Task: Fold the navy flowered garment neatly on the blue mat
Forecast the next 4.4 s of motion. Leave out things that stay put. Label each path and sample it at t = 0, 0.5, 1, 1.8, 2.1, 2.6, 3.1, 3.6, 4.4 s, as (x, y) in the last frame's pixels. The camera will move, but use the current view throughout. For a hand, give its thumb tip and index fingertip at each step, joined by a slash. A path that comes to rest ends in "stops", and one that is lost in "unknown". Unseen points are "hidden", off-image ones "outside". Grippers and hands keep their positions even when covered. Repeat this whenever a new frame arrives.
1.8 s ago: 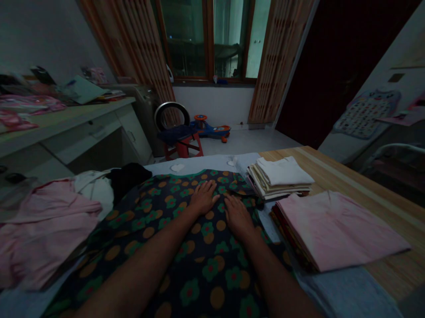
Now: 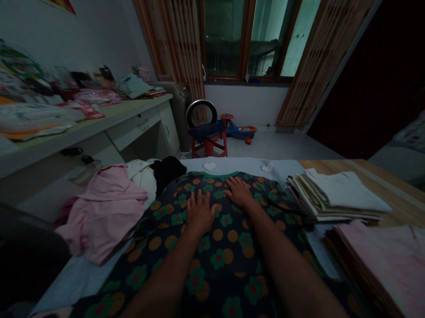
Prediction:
left hand: (214, 205)/(208, 193) (215, 206)/(220, 196) (221, 206)/(221, 195) (213, 184)/(206, 177) (211, 183)/(202, 176) (210, 183)/(205, 176) (210, 182)/(200, 175) (209, 182)/(202, 175) (216, 184)/(213, 181)
right hand: (224, 192)/(225, 182) (224, 191)/(218, 188) (226, 189)/(227, 181) (237, 185)/(242, 177) (247, 182)/(247, 178) (250, 184)/(249, 179) (249, 181)/(248, 176) (254, 183)/(252, 181) (237, 184)/(235, 177)

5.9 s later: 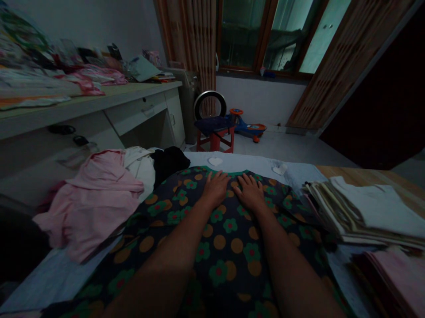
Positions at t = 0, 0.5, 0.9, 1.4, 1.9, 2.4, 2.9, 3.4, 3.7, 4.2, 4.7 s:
left hand: (227, 185)/(231, 180) (234, 189)/(230, 177) (222, 182)/(222, 174) (219, 181)/(219, 173) (219, 181)/(219, 173) (220, 181)/(219, 174) (234, 191)/(236, 183) (240, 196)/(238, 184) stops
right hand: (235, 187)/(238, 177) (246, 184)/(251, 176) (229, 193)/(228, 191) (227, 195)/(228, 182) (238, 188)/(241, 178) (243, 184)/(250, 176) (247, 183)/(254, 176) (252, 183)/(253, 177) (250, 183)/(255, 176) (256, 184)/(261, 180) (252, 183)/(259, 178)

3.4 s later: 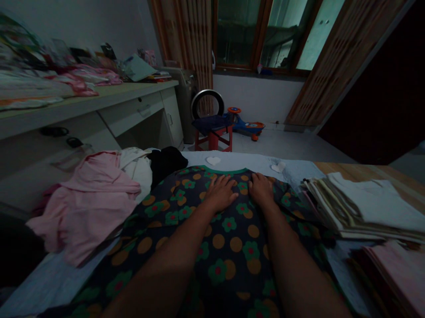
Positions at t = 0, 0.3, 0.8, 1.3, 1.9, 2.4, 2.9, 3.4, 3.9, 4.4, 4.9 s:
right hand: (250, 182)/(251, 175) (248, 181)/(254, 174) (254, 182)/(259, 178) (250, 181)/(257, 176) (253, 182)/(254, 177) (252, 181)/(256, 175) (256, 183)/(260, 179) (254, 181)/(258, 176) (248, 183)/(248, 179) (243, 183)/(249, 174) (241, 183)/(242, 175)

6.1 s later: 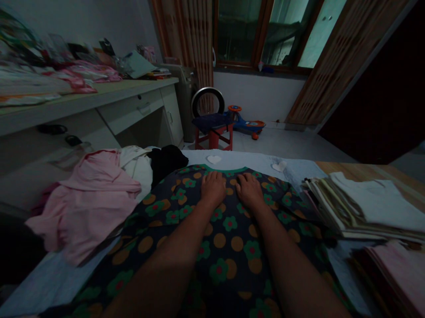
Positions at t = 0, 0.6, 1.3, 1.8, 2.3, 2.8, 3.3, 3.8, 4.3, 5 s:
left hand: (224, 182)/(222, 178) (210, 176)/(206, 168) (209, 176)/(209, 173) (214, 178)/(210, 175) (217, 181)/(212, 175) (213, 211)/(207, 194) (203, 206)/(199, 192) (198, 209)/(203, 199) (200, 217)/(204, 207) (207, 246)/(206, 223)
right hand: (237, 183)/(237, 177) (234, 184)/(237, 175) (222, 193)/(221, 187) (224, 190)/(225, 179) (236, 185)/(237, 176) (222, 193)/(214, 187) (216, 194)/(218, 181) (219, 208)/(218, 195) (215, 221)/(218, 205) (221, 219)/(226, 200)

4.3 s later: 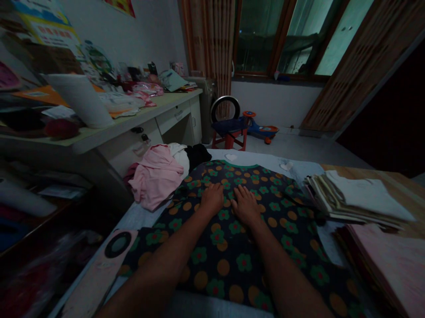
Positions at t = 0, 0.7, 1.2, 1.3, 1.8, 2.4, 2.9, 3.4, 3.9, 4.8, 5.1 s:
left hand: (222, 195)/(224, 189) (227, 213)/(226, 199) (227, 213)/(226, 199) (226, 213)/(226, 199) (221, 217)/(224, 205) (214, 222)/(217, 210) (212, 222)/(215, 210) (210, 222)/(214, 211) stops
right hand: (233, 199)/(235, 189) (237, 198)/(240, 187) (242, 196)/(247, 186) (241, 197)/(244, 186) (239, 198)/(244, 187) (234, 201)/(236, 190) (233, 199)/(238, 188) (245, 194)/(244, 187) (246, 197)/(241, 194) (242, 198)/(239, 196) (241, 198)/(238, 193)

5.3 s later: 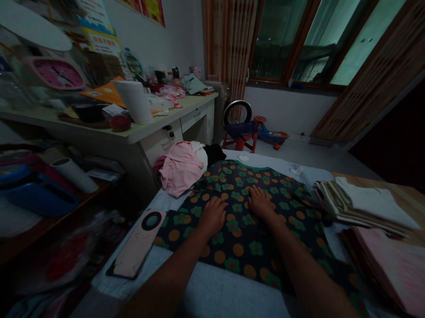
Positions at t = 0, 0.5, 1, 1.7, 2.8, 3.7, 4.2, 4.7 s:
navy flowered garment: (248, 222) (248, 222) (248, 222) (248, 222) (245, 209) (245, 208) stops
left hand: (223, 212)/(229, 206) (213, 214)/(219, 204) (209, 208)/(208, 197) (210, 208)/(211, 198) (205, 173)/(210, 167) (206, 168)/(210, 164) (202, 162)/(203, 158) (197, 151)/(198, 150)
right hand: (249, 198)/(248, 189) (226, 208)/(229, 197) (224, 203)/(225, 193) (224, 184)/(218, 178) (221, 169)/(220, 168) stops

